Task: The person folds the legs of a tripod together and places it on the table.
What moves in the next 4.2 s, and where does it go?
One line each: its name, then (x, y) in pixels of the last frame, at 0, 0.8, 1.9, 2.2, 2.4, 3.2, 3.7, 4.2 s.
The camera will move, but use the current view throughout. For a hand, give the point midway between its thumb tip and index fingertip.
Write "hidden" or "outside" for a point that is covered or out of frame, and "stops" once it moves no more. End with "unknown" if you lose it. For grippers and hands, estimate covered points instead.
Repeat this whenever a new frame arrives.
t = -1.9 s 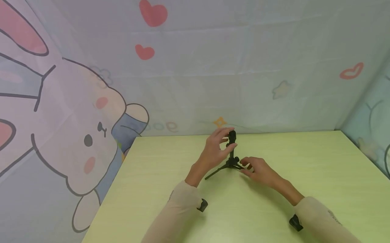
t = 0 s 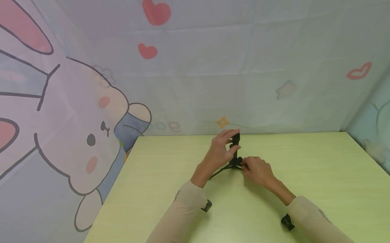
right hand: (239, 166) (238, 160) (235, 156) (235, 156) (235, 155) (234, 154) (234, 155) (235, 160)

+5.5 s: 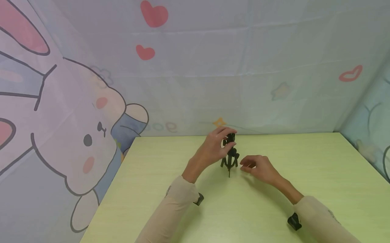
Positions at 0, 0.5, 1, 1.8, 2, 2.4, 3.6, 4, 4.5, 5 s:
black mini tripod: (231, 153) (230, 153) (231, 155) (229, 155) (229, 154) (228, 154) (224, 156) stops
right hand: (236, 164) (238, 163) (234, 165) (232, 165) (231, 164) stops

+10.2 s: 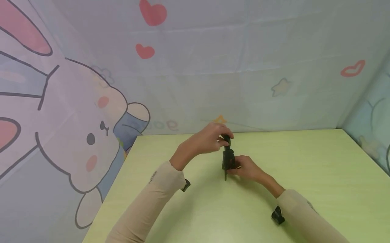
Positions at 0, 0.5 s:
left hand: (226, 141) (211, 143)

